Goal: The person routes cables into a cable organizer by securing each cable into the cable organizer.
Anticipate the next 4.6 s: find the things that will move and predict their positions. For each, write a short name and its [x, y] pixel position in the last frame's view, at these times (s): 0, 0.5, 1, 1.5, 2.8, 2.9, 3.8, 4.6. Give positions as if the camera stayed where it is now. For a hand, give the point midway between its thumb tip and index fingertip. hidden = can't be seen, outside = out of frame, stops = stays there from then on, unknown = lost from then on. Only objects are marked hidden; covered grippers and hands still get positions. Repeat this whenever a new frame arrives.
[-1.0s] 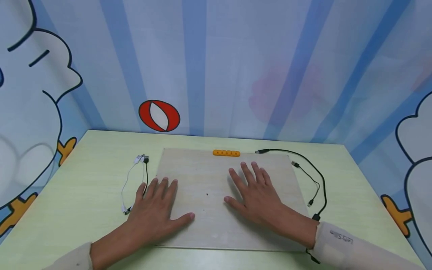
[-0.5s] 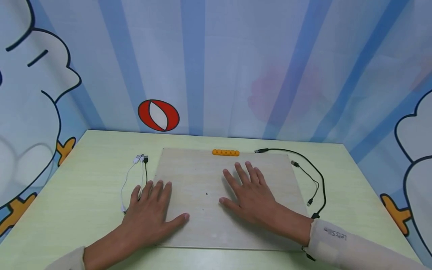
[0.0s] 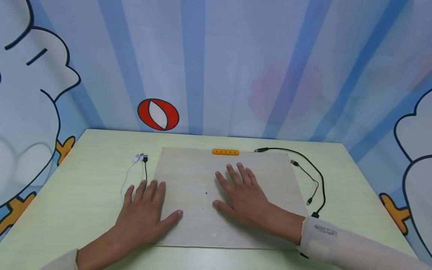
left hand: [176, 194] [169, 195] [161, 196] [155, 196] [140, 203] [139, 204] [134, 203] [135, 201]
right hand: [216, 184] [208, 188] [200, 186] [195, 183] [176, 176] [176, 175] [166, 173] [161, 168]

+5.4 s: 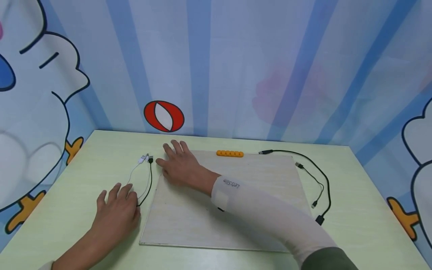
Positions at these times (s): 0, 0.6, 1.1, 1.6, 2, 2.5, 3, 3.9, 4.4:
left hand: [142, 201] [141, 202] [140, 203] [141, 204] [141, 203] [141, 205] [141, 205] [143, 205] [152, 205]
right hand: [166, 163] [162, 161] [158, 160] [157, 161] [156, 160] [159, 160] [158, 159] [161, 158] [167, 157]

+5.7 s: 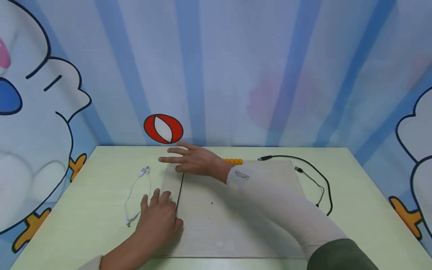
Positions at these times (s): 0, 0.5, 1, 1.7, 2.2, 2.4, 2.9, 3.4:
short black USB cable: [180, 191] [190, 187] [198, 185] [205, 182] [211, 178] [213, 176] [217, 174] [218, 173]
left hand: [177, 210] [187, 207] [197, 203] [204, 199] [209, 197] [210, 196] [215, 193] [217, 192]
right hand: [186, 166] [195, 164] [202, 162] [208, 159] [213, 158] [214, 157] [218, 154] [221, 153]

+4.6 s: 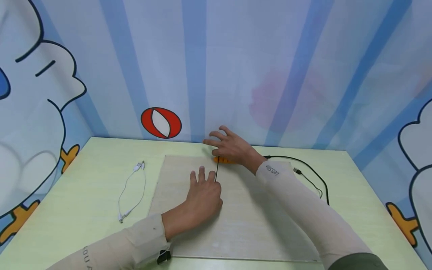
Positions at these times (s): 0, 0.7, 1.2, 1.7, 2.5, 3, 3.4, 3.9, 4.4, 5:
left hand: [216, 190] [215, 191] [215, 191] [214, 191] [210, 191] [202, 195] [196, 199] [182, 200] [169, 196] [145, 199]
right hand: [219, 153] [218, 153] [220, 154] [220, 153] [211, 153] [203, 156] [195, 161] [189, 164] [182, 168] [182, 167]

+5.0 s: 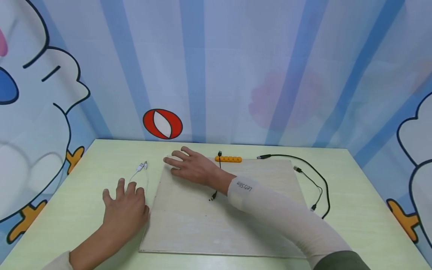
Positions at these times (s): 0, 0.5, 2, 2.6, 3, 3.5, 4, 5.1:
short white USB cable: [147, 185] [147, 185] [145, 193] [146, 192] [147, 192] [148, 190] [149, 192] [160, 190]
left hand: [148, 198] [144, 202] [138, 210] [138, 210] [139, 208] [139, 207] [144, 207] [156, 207]
right hand: [184, 167] [177, 169] [160, 169] [159, 167] [159, 167] [162, 166] [164, 167] [172, 163]

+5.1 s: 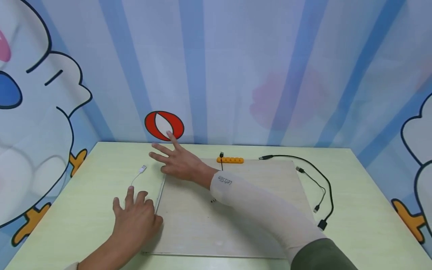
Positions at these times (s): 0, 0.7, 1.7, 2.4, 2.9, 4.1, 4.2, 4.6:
short white USB cable: [161, 193] [171, 191] [182, 187] [188, 186] [194, 184] [206, 180] [207, 179] [209, 178]
left hand: [158, 208] [167, 206] [178, 203] [183, 201] [190, 199] [202, 196] stops
right hand: [174, 165] [181, 164] [191, 162] [197, 161] [202, 158] [210, 157] stops

